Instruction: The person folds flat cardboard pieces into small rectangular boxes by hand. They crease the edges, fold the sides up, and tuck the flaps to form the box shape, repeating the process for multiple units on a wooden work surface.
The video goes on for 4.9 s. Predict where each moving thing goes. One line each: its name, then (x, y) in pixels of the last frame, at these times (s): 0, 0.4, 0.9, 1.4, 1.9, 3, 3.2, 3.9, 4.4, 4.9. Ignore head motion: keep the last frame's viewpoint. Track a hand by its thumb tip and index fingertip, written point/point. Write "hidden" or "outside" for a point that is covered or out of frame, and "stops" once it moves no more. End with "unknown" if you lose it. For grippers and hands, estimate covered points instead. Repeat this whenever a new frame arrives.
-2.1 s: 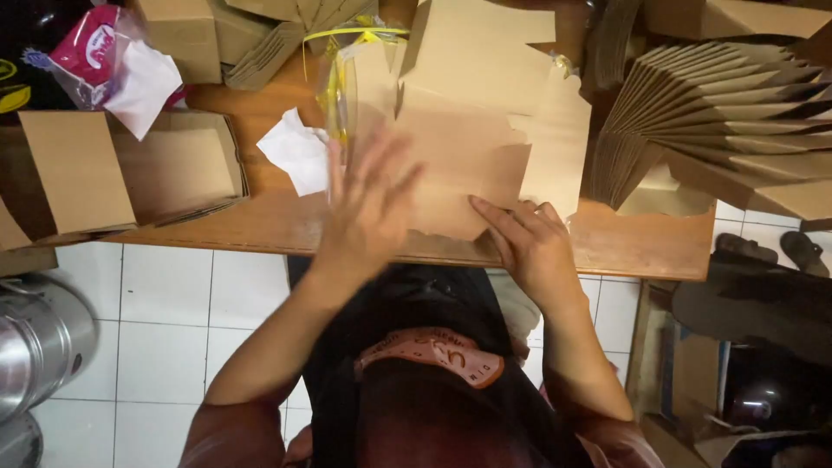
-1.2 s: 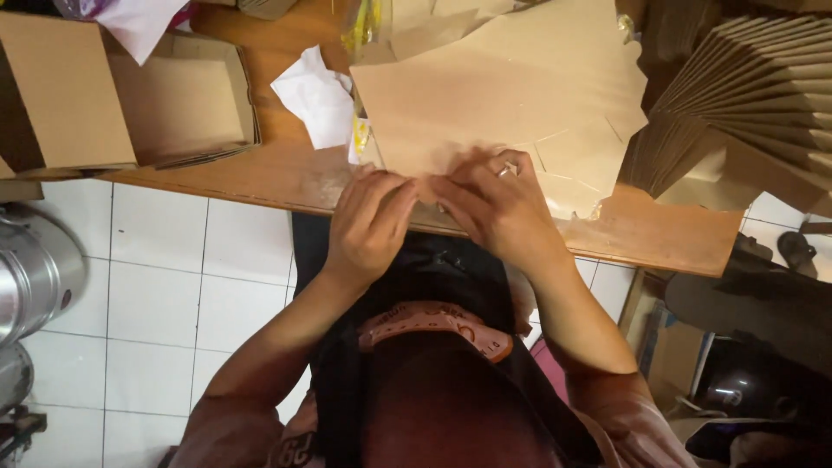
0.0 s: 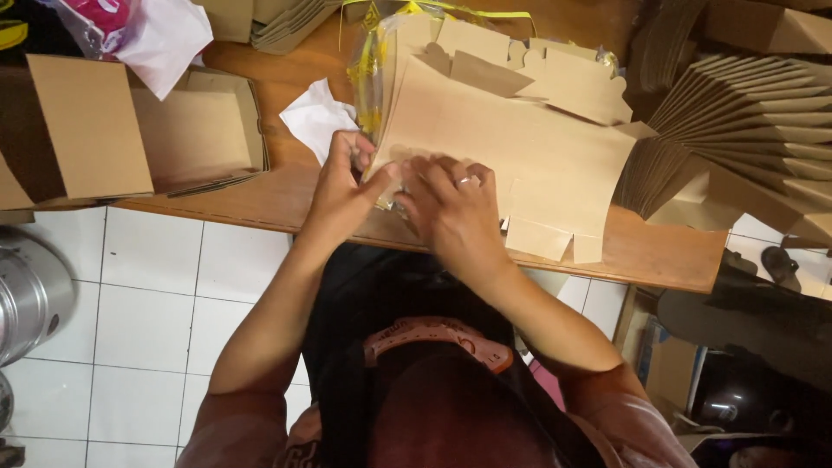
brown die-cut cardboard box blank: (504, 156) (508, 155) (514, 152) (515, 149) (507, 147) (519, 139) (514, 139) stops
left hand: (393, 167)/(369, 151) (392, 170)/(371, 152) (433, 194)/(440, 168) (426, 199)/(425, 154) (463, 219)/(457, 185) (455, 183)/(477, 178) (447, 203)/(468, 198) (468, 213)/(475, 201) (476, 195)/(474, 200) (482, 191)/(480, 197)
right hand: (396, 196)/(402, 172) (403, 220)/(410, 170) (452, 225)/(453, 201) (457, 192)/(460, 175) (462, 186)/(505, 120) (502, 217)/(497, 200) (495, 212)/(496, 213) (489, 196)/(488, 185) (506, 203)/(555, 157) (518, 255)/(554, 183)

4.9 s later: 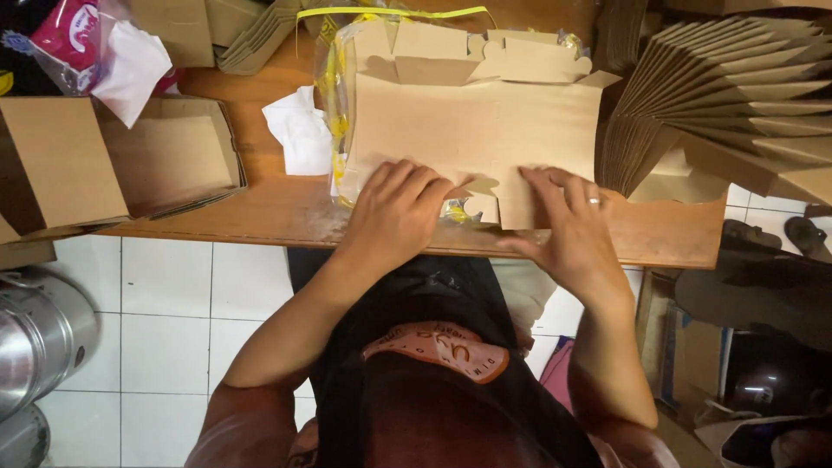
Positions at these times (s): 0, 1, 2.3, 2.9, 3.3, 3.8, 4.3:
left hand: (448, 188)/(447, 194) (490, 239)/(509, 212) (529, 225)/(515, 187) (498, 204)/(501, 202) (513, 217)/(525, 203) (512, 206)/(513, 207) (534, 242)/(552, 215)
right hand: (499, 248)/(525, 172) (506, 205)/(515, 186) (535, 241)/(559, 190) (532, 216)/(533, 210) (533, 217)/(533, 212) (538, 215)/(565, 172) (540, 214)/(585, 174)

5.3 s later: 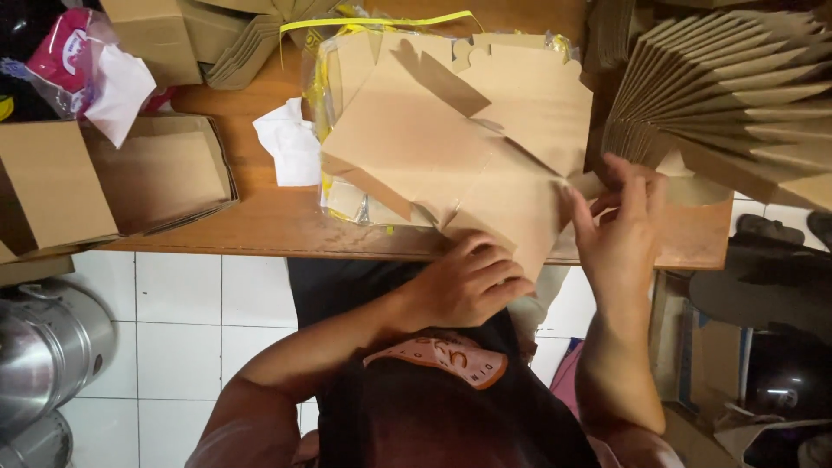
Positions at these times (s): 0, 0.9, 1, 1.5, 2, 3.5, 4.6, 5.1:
brown die-cut cardboard box blank: (449, 159) (451, 131) (457, 127) (482, 97) (468, 109) (455, 105) (457, 114) (460, 111)
left hand: (529, 291)/(522, 287) (439, 234)/(450, 211) (431, 239)/(441, 221) (436, 221)/(450, 209) (404, 226)/(420, 215) (425, 225)/(424, 207) (445, 230)/(456, 199) (413, 224)/(416, 192)
right hand: (573, 192)/(613, 159) (556, 202)/(555, 198) (564, 205)/(562, 201) (549, 189)/(578, 153) (513, 234)/(511, 201) (485, 232)/(486, 210) (456, 229)/(472, 199) (516, 226)/(541, 192)

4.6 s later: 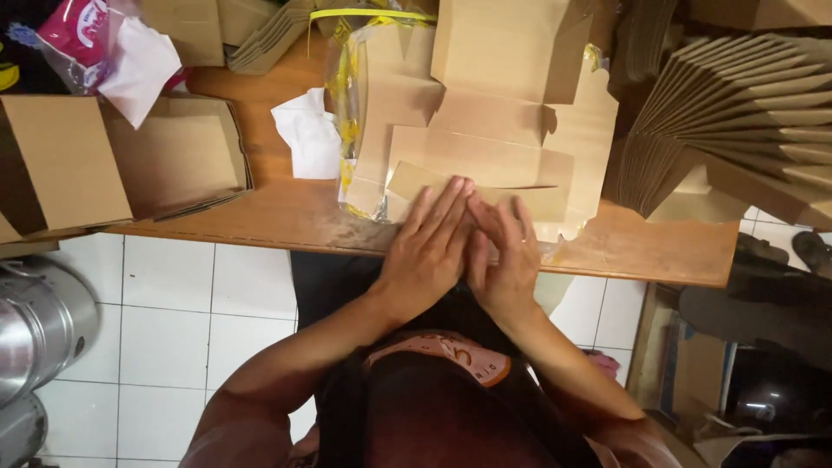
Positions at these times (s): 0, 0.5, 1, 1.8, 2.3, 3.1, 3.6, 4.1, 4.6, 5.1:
brown die-cut cardboard box blank: (487, 114) (490, 112) (486, 109) (490, 118) (494, 125) (490, 168) (491, 176) (501, 159) stops
left hand: (466, 232)/(479, 201) (434, 224)/(439, 191) (391, 197)/(408, 180) (384, 199)/(419, 171) (407, 186)/(431, 171) (431, 234)/(426, 197) (432, 208)/(430, 204) (446, 202)/(423, 195) (446, 197)/(460, 168) (477, 238)/(482, 195)
right hand: (476, 231)/(497, 202) (535, 231)/(566, 199) (526, 221)/(530, 225) (539, 232)/(533, 205) (534, 264)/(520, 209) (546, 248)/(530, 214) (552, 230)/(538, 218) (537, 213)/(570, 190) (532, 198)/(613, 149) (494, 223)/(517, 191)

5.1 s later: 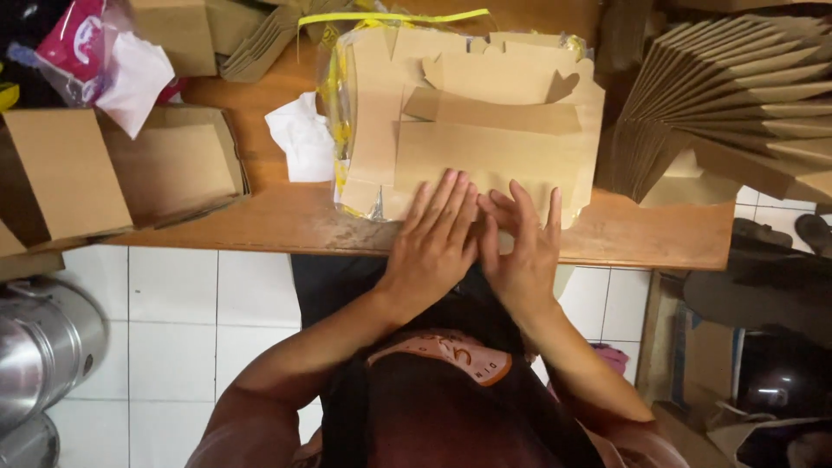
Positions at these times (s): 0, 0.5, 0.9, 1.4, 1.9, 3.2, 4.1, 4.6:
brown die-cut cardboard box blank: (489, 151) (493, 151) (492, 144) (485, 186) (485, 190) (489, 184) (504, 129) (503, 130)
left hand: (474, 232)/(476, 188) (448, 211)/(447, 185) (411, 189)/(397, 142) (407, 201)/(443, 181) (407, 210)/(439, 197) (439, 205)/(414, 200) (477, 211)/(496, 184) (453, 212)/(460, 181)
right hand: (490, 216)/(511, 182) (552, 217)/(562, 207) (567, 207)/(615, 168) (550, 232)/(562, 233) (553, 241)/(572, 244) (533, 215)/(543, 180) (489, 199)/(493, 164) (530, 207)/(560, 165)

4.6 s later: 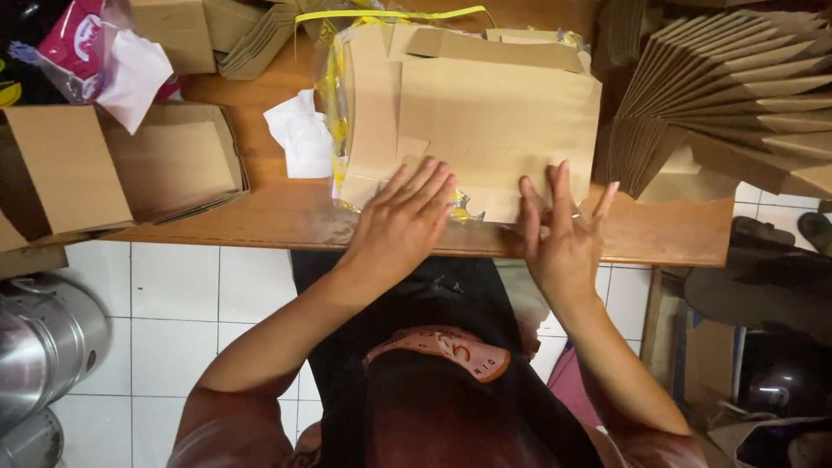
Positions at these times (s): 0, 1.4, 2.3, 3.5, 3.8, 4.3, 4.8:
brown die-cut cardboard box blank: (498, 125) (511, 119) (474, 123) (472, 95) stops
left hand: (449, 207)/(456, 176) (452, 182)/(461, 150) (406, 193)/(386, 127) (418, 208)/(434, 176) (432, 222)/(455, 191) (409, 224)/(376, 152) (428, 223)/(429, 204)
right hand: (526, 201)/(555, 160) (540, 193)/(572, 181) (565, 183)/(586, 154) (514, 221)/(510, 201) (487, 227)/(480, 200) (492, 225)/(499, 186) (499, 224)/(501, 192)

